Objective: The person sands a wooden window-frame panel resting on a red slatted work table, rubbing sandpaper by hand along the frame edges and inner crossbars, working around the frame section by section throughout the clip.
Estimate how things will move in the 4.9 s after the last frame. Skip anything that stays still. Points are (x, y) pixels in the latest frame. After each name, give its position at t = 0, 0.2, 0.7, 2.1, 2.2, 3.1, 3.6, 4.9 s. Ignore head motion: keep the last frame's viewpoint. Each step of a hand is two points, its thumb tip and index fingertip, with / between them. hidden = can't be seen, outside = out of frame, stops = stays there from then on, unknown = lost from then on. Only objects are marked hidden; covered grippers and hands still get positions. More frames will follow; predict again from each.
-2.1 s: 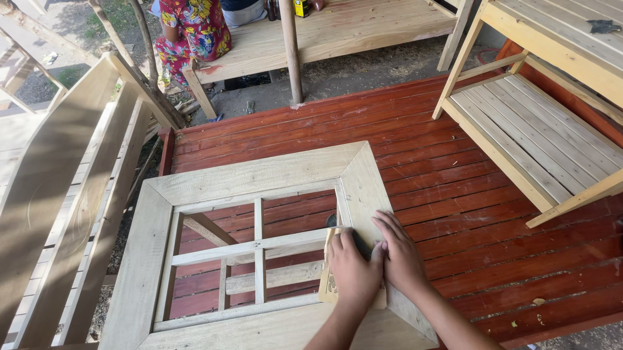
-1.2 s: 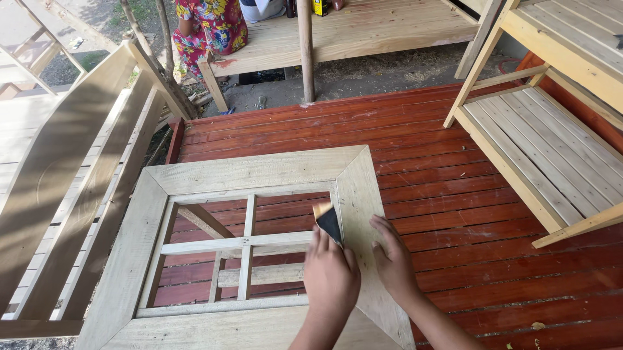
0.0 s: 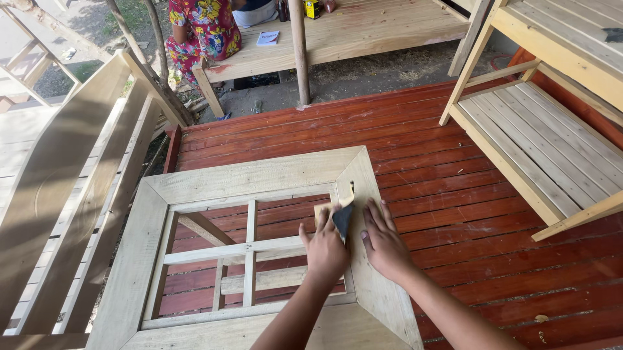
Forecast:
folded tan and black sandpaper: (337, 212) (335, 195) (336, 183) (360, 266) (364, 271) (269, 275) (317, 270) (230, 274)
left hand: (342, 232)/(344, 209) (341, 219)/(339, 201) (336, 207)/(338, 188) (356, 291)/(350, 254) (362, 298)/(354, 263) (260, 297)/(265, 266) (303, 294)/(312, 263) (224, 300)/(227, 271)
right hand: (363, 232)/(365, 207) (361, 234)/(364, 208) (363, 235)/(362, 207) (385, 255)/(376, 228) (382, 254)/(378, 226) (391, 259)/(397, 231) (399, 262)/(397, 235) (364, 259)/(363, 240)

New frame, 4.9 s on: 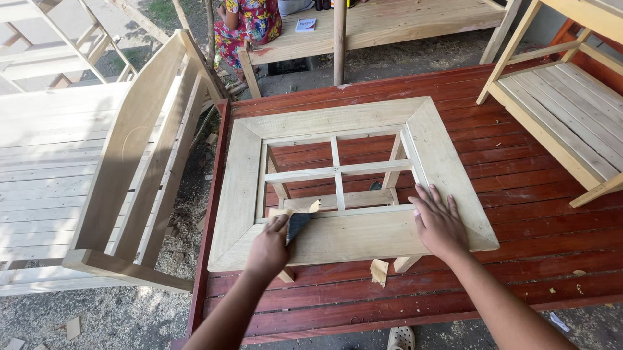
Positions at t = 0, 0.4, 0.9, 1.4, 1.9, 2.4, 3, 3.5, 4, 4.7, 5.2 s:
folded tan and black sandpaper: (293, 219) (357, 216) (363, 211) (352, 210) (251, 194) (279, 186) (297, 193) (319, 199) (322, 195) (354, 192) (347, 191)
left hand: (288, 240)/(290, 216) (345, 239)/(349, 213) (351, 230)/(356, 208) (342, 233)/(342, 211) (250, 222)/(246, 197) (274, 205)/(274, 183) (295, 213)/(298, 195) (304, 217)/(317, 198) (306, 210)/(321, 193) (334, 208)/(347, 188) (325, 208)/(339, 190)
right hand: (415, 210)/(412, 195) (419, 209)/(416, 200) (389, 215)/(390, 200) (389, 215)/(386, 197) (385, 223)/(387, 201) (339, 214)/(351, 185) (358, 183)/(370, 164) (371, 191)/(377, 175) (366, 193)/(366, 185) (363, 197)/(360, 189) (364, 196)/(361, 191)

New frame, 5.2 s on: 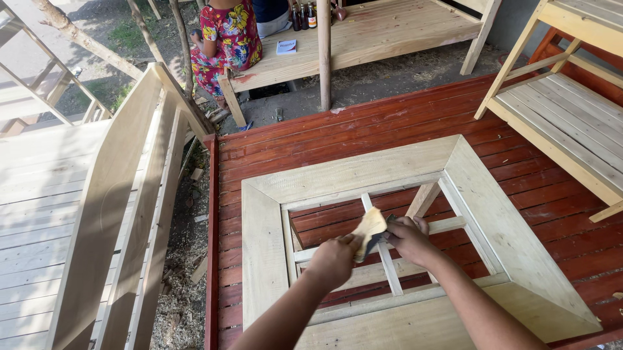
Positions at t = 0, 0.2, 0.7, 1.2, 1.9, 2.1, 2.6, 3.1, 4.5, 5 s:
folded tan and black sandpaper: (367, 233) (333, 242) (327, 242) (301, 217) (301, 240) (302, 211) (301, 210) (300, 225) (291, 207) (281, 205)
left hand: (345, 256)/(357, 233) (318, 262)/(327, 237) (292, 256)/(308, 245) (293, 239)/(291, 231) (296, 250)/(295, 236) (292, 231)/(289, 228) (291, 229)/(291, 216) (294, 241)/(296, 226) (294, 229)/(302, 211) (284, 225)/(287, 212)
right hand: (383, 235)/(378, 228) (382, 230)/(374, 219) (383, 233)/(377, 220) (372, 230)/(383, 212) (373, 233)/(380, 229) (373, 231)/(381, 225) (374, 231)/(368, 198) (374, 228)/(369, 196) (371, 234)/(368, 201) (372, 235)/(370, 204)

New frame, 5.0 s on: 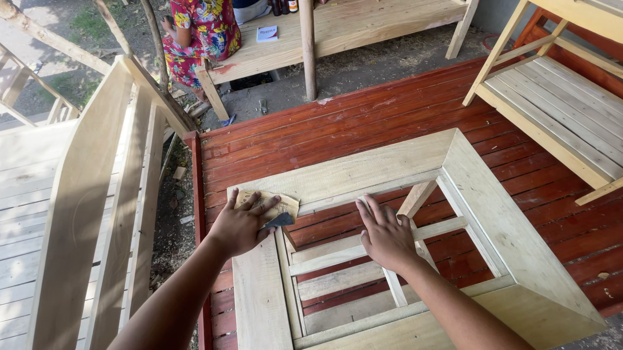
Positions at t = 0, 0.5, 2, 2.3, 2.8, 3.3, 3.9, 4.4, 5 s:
folded tan and black sandpaper: (270, 207) (274, 208) (286, 197) (300, 193) (307, 192) (300, 192) (283, 193) (281, 193) (296, 191)
left hand: (274, 228)/(276, 213) (284, 226)/(288, 210) (297, 228)/(293, 224) (309, 223)/(304, 209) (309, 221)/(304, 208) (304, 224)/(303, 208) (288, 226)/(292, 211) (285, 223)/(283, 212) (301, 220)/(298, 200)

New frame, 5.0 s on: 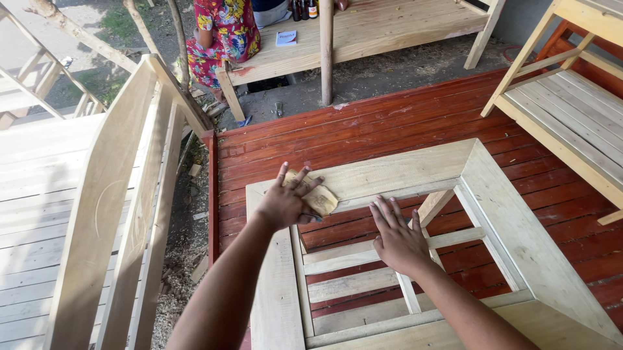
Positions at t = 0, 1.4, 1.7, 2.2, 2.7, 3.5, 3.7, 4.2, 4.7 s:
folded tan and black sandpaper: (310, 193) (336, 191) (362, 186) (367, 186) (364, 183) (334, 184) (355, 180) (354, 180) (340, 185)
left hand: (313, 222)/(311, 202) (337, 224)/(342, 205) (358, 219)/(364, 200) (362, 219)/(373, 200) (356, 215)/(369, 200) (341, 217)/(350, 202) (359, 211)/(366, 188) (355, 214)/(362, 197) (347, 218)/(357, 207)

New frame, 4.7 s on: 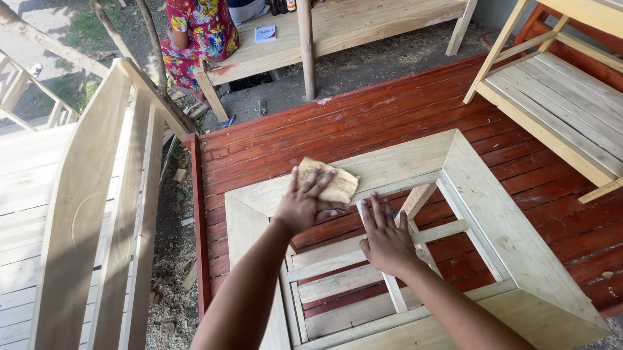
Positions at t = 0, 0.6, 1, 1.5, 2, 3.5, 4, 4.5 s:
folded tan and black sandpaper: (326, 183) (306, 189) (325, 184) (318, 186) (326, 236) (250, 209) (320, 184) (333, 181)
left hand: (334, 216)/(344, 203) (322, 216)/(325, 196) (342, 213)/(337, 208) (341, 199)/(328, 191) (359, 224)/(345, 205) (269, 230)/(267, 227) (330, 212)/(326, 213) (344, 209)/(341, 193)
right hand: (366, 238)/(366, 200) (365, 238)/(365, 200) (365, 235)/(366, 200) (354, 245)/(358, 206) (378, 244)/(378, 200) (365, 232)/(367, 193) (370, 229)/(389, 184) (370, 231)/(385, 188)

